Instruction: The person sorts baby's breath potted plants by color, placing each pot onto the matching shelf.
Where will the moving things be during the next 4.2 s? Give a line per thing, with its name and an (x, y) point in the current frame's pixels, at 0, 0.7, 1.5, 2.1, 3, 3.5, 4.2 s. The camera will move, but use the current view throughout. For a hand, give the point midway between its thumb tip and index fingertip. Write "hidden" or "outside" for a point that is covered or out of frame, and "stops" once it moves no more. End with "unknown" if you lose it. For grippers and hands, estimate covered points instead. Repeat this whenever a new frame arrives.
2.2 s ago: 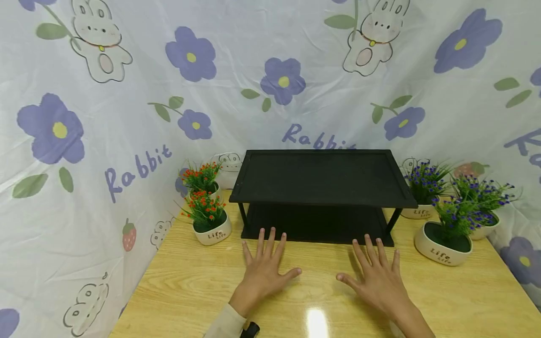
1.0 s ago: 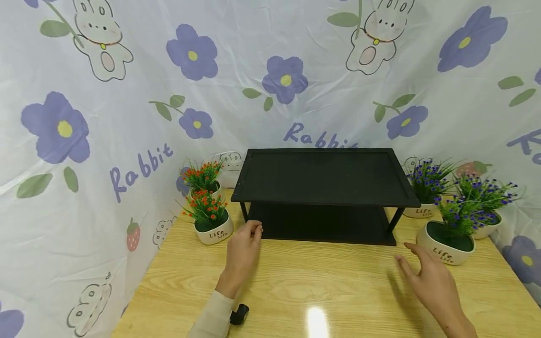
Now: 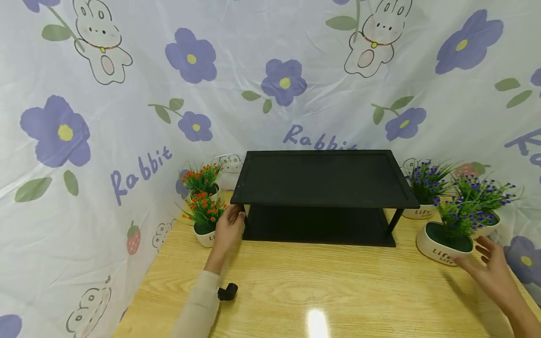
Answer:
purple flowers in white pot: (447, 235) (448, 235) (447, 236) (446, 238) (425, 238) (402, 237) (356, 241)
right hand: (457, 239) (442, 235) (443, 234) (443, 236) (419, 238) (391, 238) (349, 240)

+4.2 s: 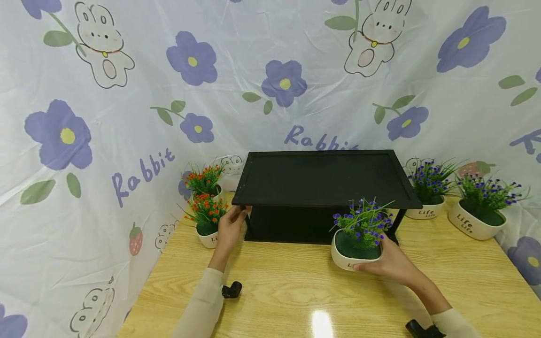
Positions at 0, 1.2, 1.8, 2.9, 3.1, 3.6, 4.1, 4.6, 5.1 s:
purple flowers in white pot: (358, 241) (309, 239) (295, 235) (282, 229) (281, 227) (280, 224) (280, 220) (280, 217) (280, 215)
right hand: (350, 241) (305, 239) (290, 235) (277, 225) (276, 223) (275, 214) (274, 210) (275, 205) (273, 203)

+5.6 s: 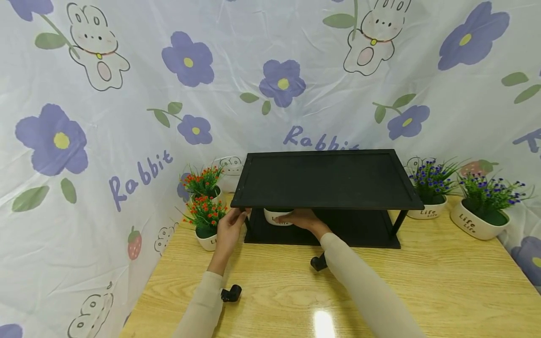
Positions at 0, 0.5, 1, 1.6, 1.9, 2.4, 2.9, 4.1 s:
right hand: (274, 205) (275, 205) (283, 209) (305, 204) (312, 211) (335, 214) (371, 216) (477, 218)

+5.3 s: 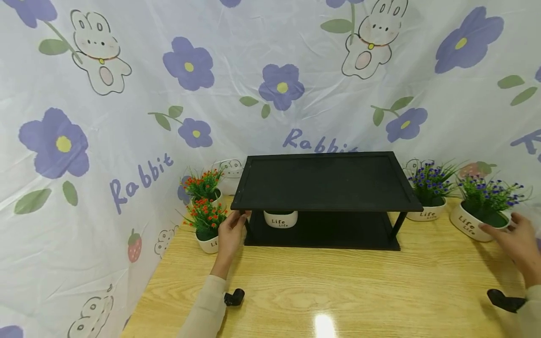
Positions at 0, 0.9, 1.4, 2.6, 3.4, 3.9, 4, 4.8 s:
purple flowers in white pot: (482, 212) (475, 213) (476, 215) (477, 216) (490, 212) (495, 207) (496, 205) (494, 201)
right hand: (487, 216) (471, 217) (469, 219) (469, 220) (482, 216) (487, 211) (489, 211) (491, 206)

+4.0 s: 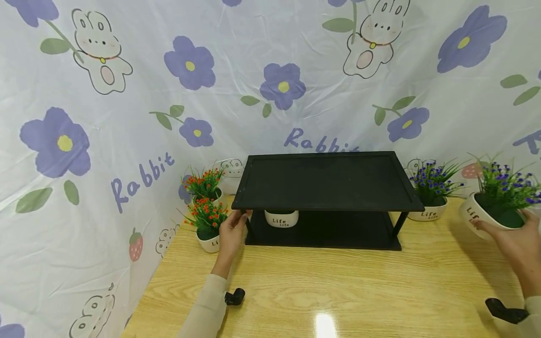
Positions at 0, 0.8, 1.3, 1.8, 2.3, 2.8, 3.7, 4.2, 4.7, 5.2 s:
purple flowers in white pot: (498, 206) (496, 201) (490, 204) (481, 215) (469, 225) (452, 230) (412, 237) (386, 239) (361, 242) (338, 246)
right hand: (491, 211) (493, 206) (486, 209) (474, 217) (456, 229) (435, 234) (400, 248) (374, 245) (351, 245) (329, 250)

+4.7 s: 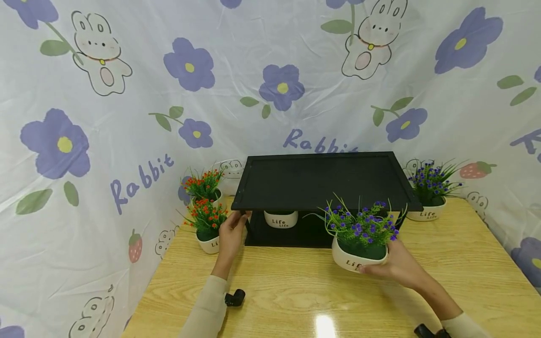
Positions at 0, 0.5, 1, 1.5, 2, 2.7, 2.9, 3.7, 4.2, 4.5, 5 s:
purple flowers in white pot: (360, 242) (337, 246) (329, 241) (326, 235) (323, 230) (320, 223) stops
right hand: (350, 246) (328, 250) (322, 242) (320, 237) (316, 226) (317, 211) (318, 208) (318, 207) (332, 208) (348, 212) (389, 222)

